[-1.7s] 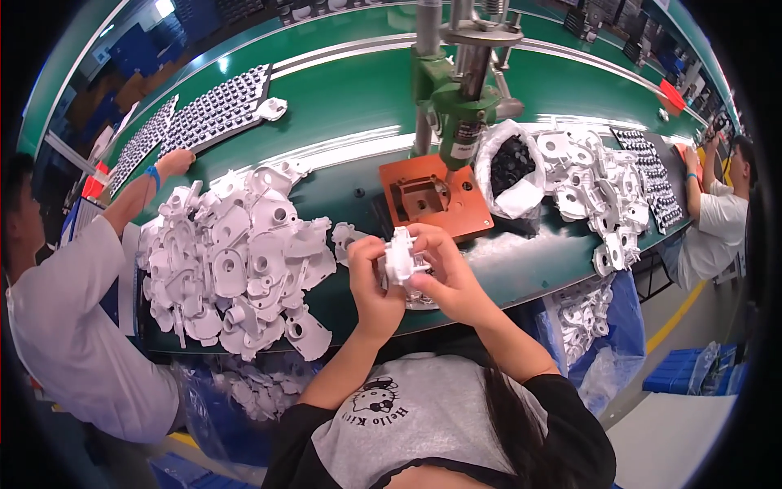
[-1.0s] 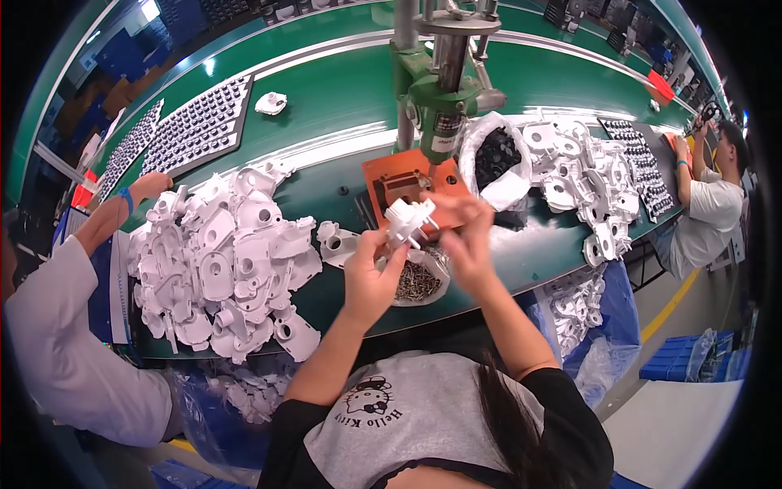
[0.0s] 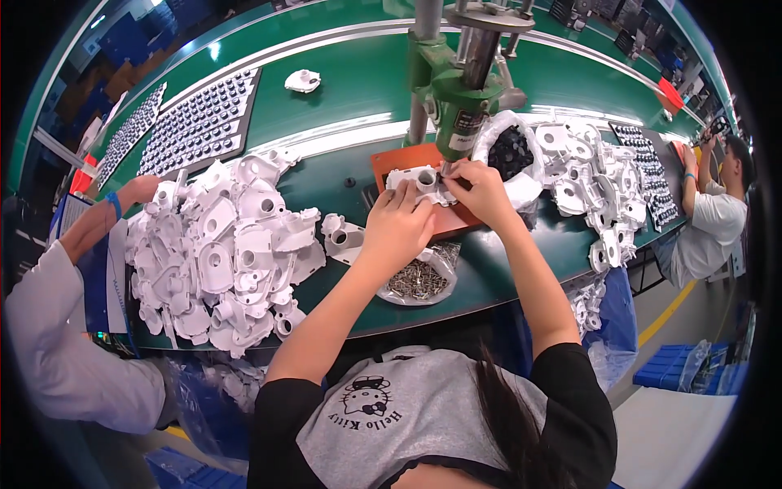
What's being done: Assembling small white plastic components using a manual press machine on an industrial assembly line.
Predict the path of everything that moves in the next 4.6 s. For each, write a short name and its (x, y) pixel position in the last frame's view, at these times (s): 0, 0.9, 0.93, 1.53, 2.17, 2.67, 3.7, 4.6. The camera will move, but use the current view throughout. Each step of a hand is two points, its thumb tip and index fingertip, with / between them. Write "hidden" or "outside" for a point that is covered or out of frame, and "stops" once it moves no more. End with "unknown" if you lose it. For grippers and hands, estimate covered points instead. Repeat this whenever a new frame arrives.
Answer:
white plastic housing: (419, 185) (424, 183) (426, 182) (438, 179) (424, 184) (422, 183) (425, 184) (393, 170)
metal press lever with red grip: (513, 43) hidden hidden hidden hidden hidden (580, 100) (521, 40)
small metal pin: hidden hidden hidden (424, 263) (450, 173) (445, 174) hidden hidden
left hand: (429, 215)/(423, 202) (414, 209)/(419, 197) (416, 209)/(419, 198) (426, 208)/(426, 196) (415, 209)/(420, 195) (416, 210)/(419, 196) (417, 213)/(422, 198) (392, 164)/(378, 151)
right hand: (448, 182)/(451, 175) (410, 282)/(412, 276) (407, 282)/(408, 276) (426, 266)/(426, 257) (462, 172)/(464, 153) (449, 171)/(458, 151) (689, 106)/(672, 78) (544, 97)/(532, 89)

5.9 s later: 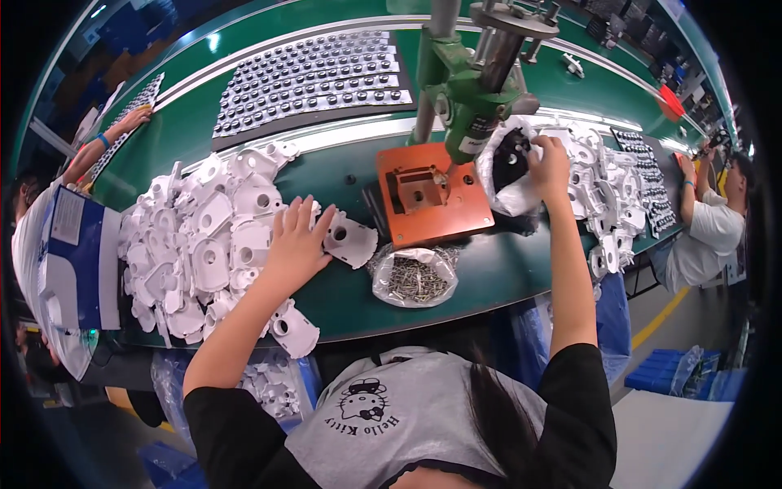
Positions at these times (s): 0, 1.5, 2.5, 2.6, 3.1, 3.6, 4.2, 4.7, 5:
white plastic housing: (348, 238) (430, 259) (410, 194) (402, 187) (420, 176) (419, 174) (424, 183) stops
left hand: (329, 257)/(331, 215) (406, 254)/(412, 244) (422, 217)/(421, 190) (422, 203)/(429, 180) (425, 203)/(429, 183) (432, 208)/(432, 181) (420, 212)/(424, 197) (438, 241)/(430, 199) (438, 237)/(430, 196)
right hand: (530, 151)/(534, 141) (461, 261)/(443, 226) (506, 161)/(512, 140) (512, 146)/(517, 130) (500, 154)/(507, 139) (500, 156)/(506, 141) (501, 156)/(505, 142) (517, 158)/(516, 154) (517, 158)/(518, 154)

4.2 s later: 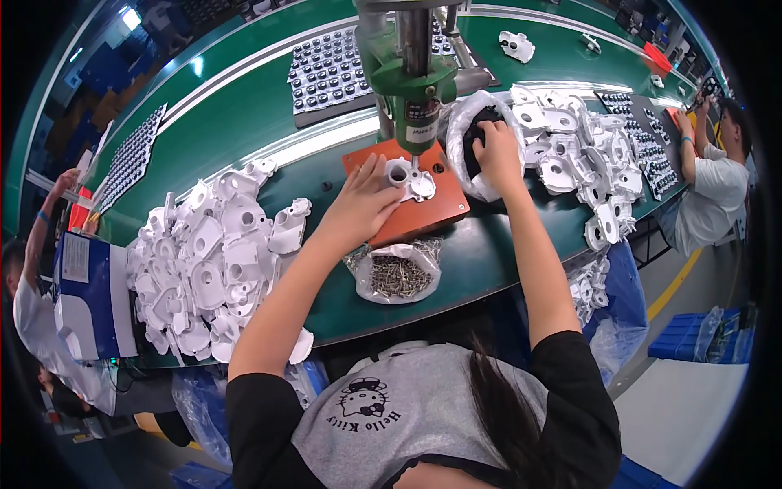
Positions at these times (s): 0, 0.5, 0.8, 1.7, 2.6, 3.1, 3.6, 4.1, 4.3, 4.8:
white plastic housing: (404, 178) (376, 182) (363, 181) (350, 184) (338, 199) (336, 196) (334, 193) (333, 189) (323, 196) (322, 192)
small black plastic piece: hidden (491, 142) (493, 139) (419, 164) (415, 175) stops
small metal pin: hidden hidden hidden hidden hidden (392, 267) (430, 165) (422, 166) (426, 167) hidden
left hand: (396, 208)/(398, 192) (418, 234)/(403, 193) (418, 231)/(402, 191) (421, 231)/(405, 194) (403, 206)/(405, 189) unknown
right hand: (477, 139)/(480, 125) (495, 139)/(494, 135) (495, 139)/(495, 134) (424, 168)/(423, 161) (400, 273)/(397, 266) (403, 270)/(399, 264) (431, 163)/(433, 163) (425, 165)/(422, 160) (428, 167)/(428, 157) (441, 91)/(434, 90)

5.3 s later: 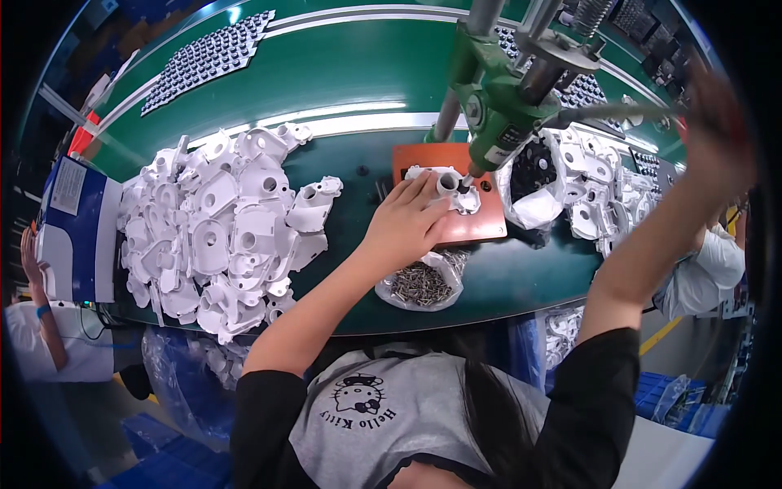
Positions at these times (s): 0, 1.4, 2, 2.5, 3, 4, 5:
white plastic housing: (445, 188) (286, 119) stops
white plastic housing: (313, 203) (316, 201) (415, 224) (444, 248) (437, 245) (446, 189) (440, 189)
white plastic cover plate: hidden hidden (519, 248) (492, 290) stops
white plastic cover plate: hidden hidden (577, 204) (456, 251) (448, 248) hidden hidden
metal press lever with red grip: (635, 112) (578, 68) (578, 68) (578, 68) (578, 68) (578, 68) hidden
small black plastic piece: hidden hidden hidden hidden hidden (525, 166) (461, 186)
left hand: (439, 218)/(445, 201) (323, 197)/(314, 180) (396, 209)/(398, 197) (428, 229)/(438, 213) (415, 229)/(423, 213) (440, 214)/(435, 202) (426, 212)/(435, 198)
right hand: (738, 157)/(727, 128) (570, 219)/(579, 205) (579, 199)/(582, 197) (479, 245)/(466, 231) (472, 245)/(474, 231) (522, 167)/(525, 164) (460, 231)/(467, 222)

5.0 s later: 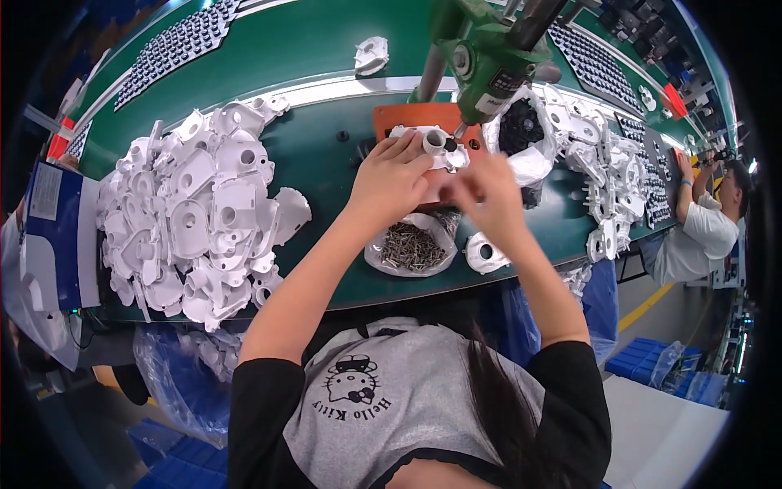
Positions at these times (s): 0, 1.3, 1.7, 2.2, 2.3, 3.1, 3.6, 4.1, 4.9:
white plastic housing: (430, 145) (429, 146) (433, 147) (431, 145) (433, 146) (435, 149) (426, 146) (351, 74) (363, 52)
metal press lever with red grip: hidden hidden hidden hidden hidden (571, 42) (632, 121) (571, 17) (571, 17)
small metal pin: hidden (482, 179) (455, 140) (453, 138) (454, 141) hidden hidden hidden hidden
left hand: (416, 173)/(424, 158) (415, 172)/(422, 157) (417, 173)/(425, 158) (418, 172)/(425, 157) (421, 174)/(428, 158) (420, 174)/(428, 161) (410, 163)/(405, 123) (353, 80)/(341, 59) (244, 113)/(234, 98)
right hand: (452, 190)/(459, 181) (480, 191)/(461, 185) (459, 138)/(462, 134) (459, 141)/(461, 133) (463, 157)/(460, 141) (602, 2)/outside (697, 200)/(682, 167) (566, 79)/(561, 71) (551, 170)/(564, 162)

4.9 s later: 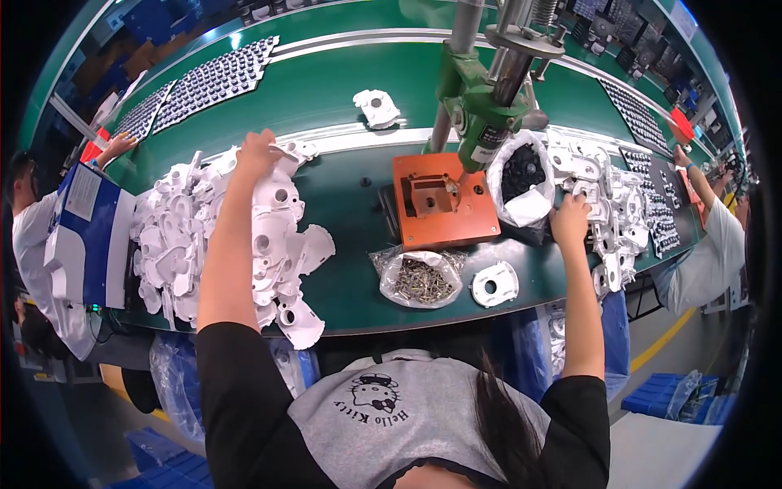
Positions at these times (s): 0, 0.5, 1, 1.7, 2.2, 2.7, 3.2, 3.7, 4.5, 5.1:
white plastic housing: (269, 165) (288, 190) (386, 262) (429, 248) (424, 201) (441, 189) stops
white plastic cover plate: hidden (555, 222) (565, 228) (447, 254) hidden hidden hidden hidden hidden hidden
small black plastic piece: hidden hidden hidden hidden hidden hidden (514, 165) (469, 178) (453, 189) (456, 189)
left hand: (276, 156)/(268, 141) (264, 162)/(282, 162) (360, 246)/(385, 236) (423, 240)/(432, 237) (412, 230)/(412, 213) (439, 209)/(438, 203) (433, 211)/(437, 203) (433, 213)/(434, 203) (432, 216)/(432, 208) (416, 210)/(427, 203)
right hand: (555, 209)/(567, 201) (545, 227)/(554, 212) (565, 229)/(582, 209) (439, 281)/(447, 238) (509, 186)/(514, 170) (521, 166)/(522, 163) (518, 170)/(517, 163) (479, 181)/(477, 173) (458, 204)/(457, 192) (423, 292)/(424, 286)

